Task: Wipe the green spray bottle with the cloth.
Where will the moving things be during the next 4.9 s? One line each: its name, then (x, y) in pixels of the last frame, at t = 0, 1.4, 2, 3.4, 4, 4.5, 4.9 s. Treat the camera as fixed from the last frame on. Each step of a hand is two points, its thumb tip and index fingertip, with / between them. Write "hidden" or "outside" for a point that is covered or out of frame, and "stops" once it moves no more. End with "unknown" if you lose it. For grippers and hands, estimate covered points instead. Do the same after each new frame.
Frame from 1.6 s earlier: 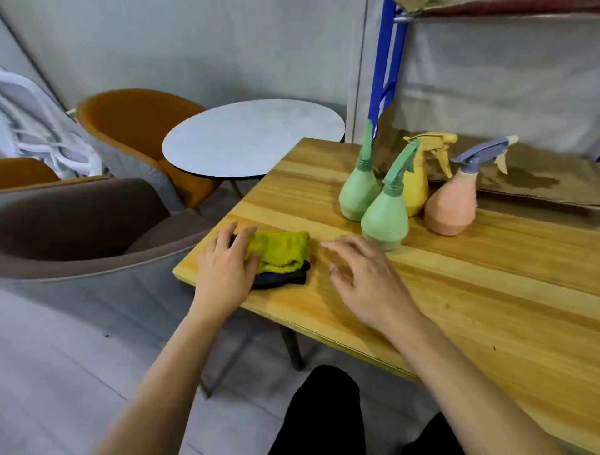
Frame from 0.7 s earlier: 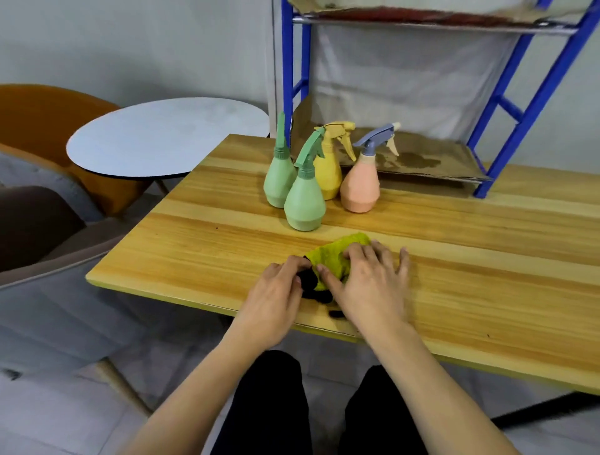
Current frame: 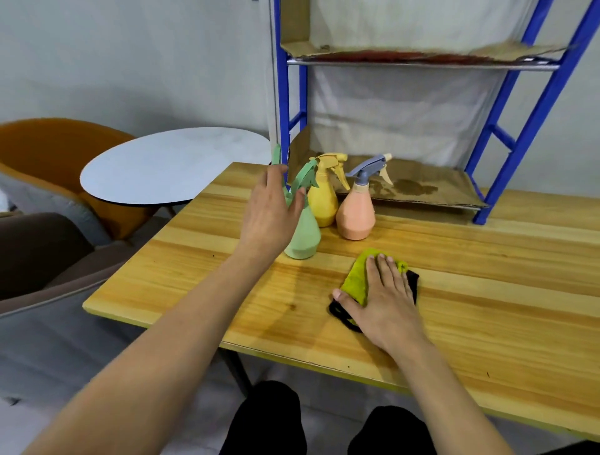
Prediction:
yellow-green and black cloth: (369, 286) (358, 232) (376, 240) (329, 246) (342, 235) (382, 221) (382, 236)
green spray bottle: (304, 221) (327, 269) (338, 281) (340, 275) (341, 272) (341, 266) (342, 266)
left hand: (303, 189)/(287, 170) (332, 235)/(333, 227) (339, 238)/(337, 233) (351, 302)/(336, 260) stops
right hand: (337, 285)/(373, 252) (386, 215)/(370, 215) (407, 212)/(379, 230) (299, 253)/(313, 218) (323, 236)/(341, 207) (404, 193)/(380, 211) (404, 197)/(380, 227)

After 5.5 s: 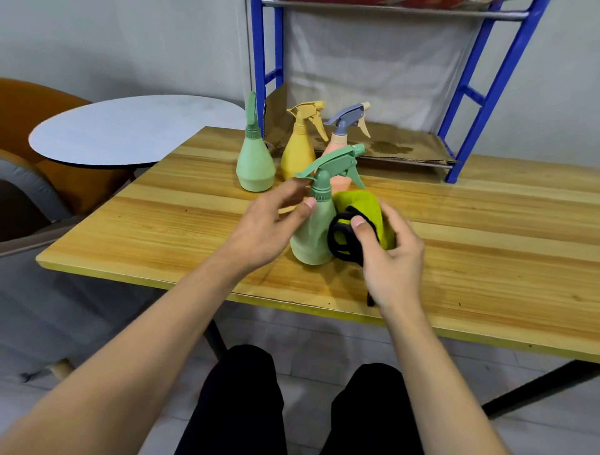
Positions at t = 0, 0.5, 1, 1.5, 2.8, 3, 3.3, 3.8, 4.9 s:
yellow-green and black cloth: (357, 225) (345, 248) (344, 244) (349, 245) (358, 242) (347, 223) (352, 226) (357, 250) (341, 247)
green spray bottle: (317, 216) (313, 216) (313, 213) (319, 215) (329, 217) (326, 217) (330, 218) (332, 220) (316, 215)
left hand: (311, 204)/(314, 184) (310, 203)/(309, 179) (313, 203)/(310, 176) (318, 204)/(314, 180) (329, 204)/(326, 178) (328, 203)/(324, 178) (333, 205)/(327, 178) (331, 203)/(321, 179) (318, 214)/(308, 191)
right hand: (355, 217)/(364, 195) (345, 257)/(348, 223) (347, 238)/(344, 211) (349, 244)/(347, 214) (361, 234)/(358, 200) (353, 227)/(355, 193) (359, 221)/(358, 190) (356, 251)/(363, 220) (344, 245)/(348, 210)

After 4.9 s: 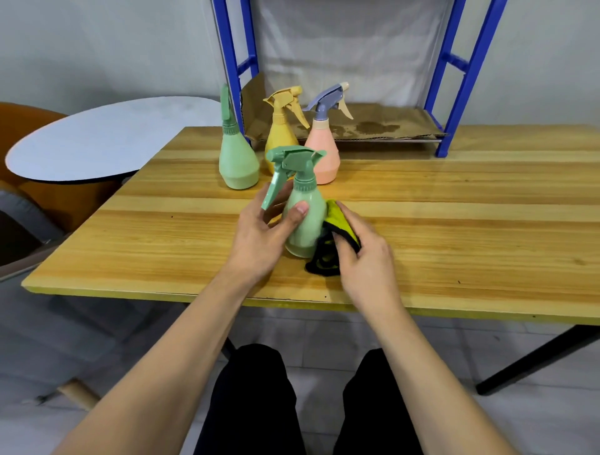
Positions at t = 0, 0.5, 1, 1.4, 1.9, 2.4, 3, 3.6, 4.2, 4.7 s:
yellow-green and black cloth: (333, 238) (336, 240) (335, 238) (331, 236) (323, 224) (325, 236) (325, 235) (326, 238) (328, 245) (332, 237)
green spray bottle: (304, 208) (306, 210) (296, 208) (293, 209) (298, 211) (294, 206) (293, 205) (290, 207) (291, 206) (297, 208)
left hand: (305, 206)/(293, 183) (310, 206)/(299, 184) (310, 201)/(284, 177) (284, 207)/(282, 182) (306, 207)/(295, 187) (302, 203)/(286, 184) (303, 200)/(280, 178) (283, 226)/(282, 188) (296, 216)/(266, 196) (310, 220)/(291, 187)
right hand: (336, 235)/(336, 199) (340, 235)/(338, 200) (331, 252)/(332, 208) (328, 249)/(331, 208) (330, 233)/(327, 196) (330, 237)/(326, 202) (331, 241)/(330, 202) (328, 251)/(329, 208) (328, 265)/(330, 217) (335, 249)/(336, 207)

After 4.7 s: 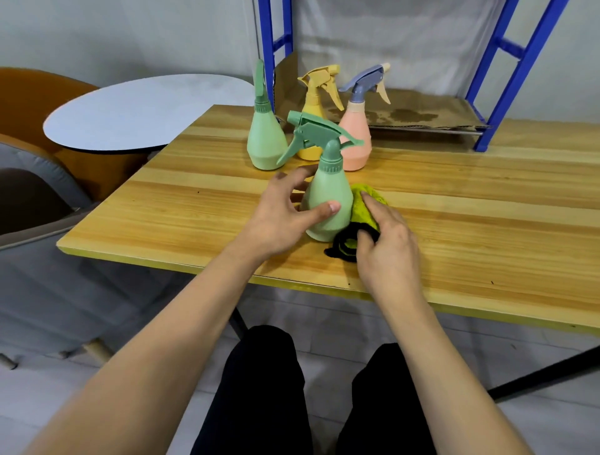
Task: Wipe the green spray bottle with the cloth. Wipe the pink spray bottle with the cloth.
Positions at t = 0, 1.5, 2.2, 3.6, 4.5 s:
yellow-green and black cloth: (359, 223) (410, 220) (439, 217) (432, 215) (399, 160)
green spray bottle: (328, 190) (337, 175) (396, 156) (460, 112) (460, 112)
pink spray bottle with blue head: (354, 131) (354, 131) (354, 131) (366, 136) (355, 191)
left hand: (340, 204)/(321, 169) (348, 189)/(317, 155) (394, 186)/(373, 142) (388, 96)/(394, 78) (379, 127)/(383, 111)
right hand: (362, 236)/(367, 193) (384, 223)/(400, 194) (434, 215)/(457, 183) (426, 214)/(445, 179) (391, 142)/(401, 124)

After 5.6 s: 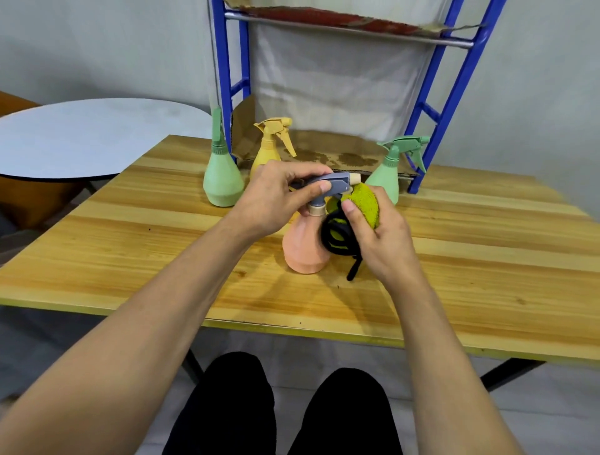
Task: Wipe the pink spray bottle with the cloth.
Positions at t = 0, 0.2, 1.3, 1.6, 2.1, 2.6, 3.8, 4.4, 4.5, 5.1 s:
yellow-green and black cloth: (349, 220) (379, 209) (309, 194) (301, 175) (309, 176) (327, 176) (339, 238) (323, 246) (327, 255) (317, 230)
pink spray bottle with blue head: (307, 235) (307, 233) (312, 235) (310, 232) (309, 232) (311, 232) (300, 232) (296, 231) (298, 232) (292, 231)
left hand: (324, 185)/(330, 170) (325, 188)/(328, 167) (323, 263)/(303, 221) (322, 263)/(300, 217) (318, 267)/(295, 216) (319, 266)/(295, 217) (302, 198)/(308, 193) (301, 199)/(305, 195) stops
right hand: (351, 201)/(354, 196) (386, 181)/(391, 175) (279, 176)/(305, 167) (285, 145)/(301, 143) (295, 148)/(321, 163) (324, 145)/(334, 158) (338, 223)/(341, 222) (328, 241)/(323, 222) (332, 244)/(324, 229) (325, 226)/(315, 201)

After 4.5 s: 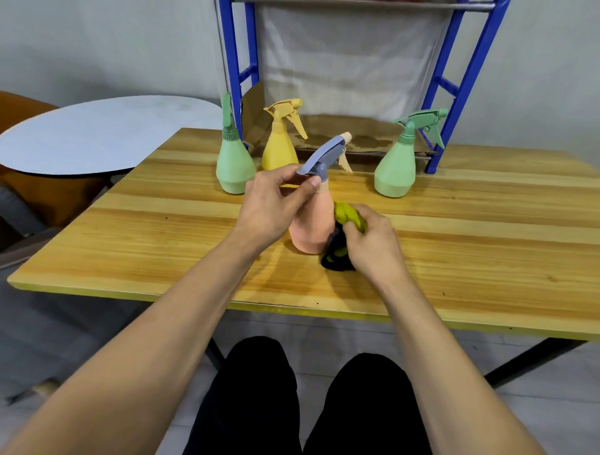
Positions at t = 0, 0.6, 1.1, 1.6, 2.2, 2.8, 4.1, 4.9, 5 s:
yellow-green and black cloth: (343, 235) (332, 209) (340, 231) (326, 206) (332, 233) (335, 235) (325, 208) (333, 236) (333, 238)
left hand: (315, 177)/(318, 173) (314, 176)/(315, 174) (315, 175)/(301, 174) (305, 200)/(309, 179) (307, 200)/(303, 174) (309, 202)/(298, 179) (307, 211)/(304, 188) (322, 213)/(295, 188) (327, 209)/(296, 184)
right hand: (348, 223)/(339, 209) (340, 204)/(328, 179) (346, 230)/(351, 206) (336, 186)/(332, 169) (342, 215)/(339, 202) (345, 224)/(345, 207) (335, 202)/(333, 178) (341, 229)/(341, 208) (342, 229)/(342, 207)

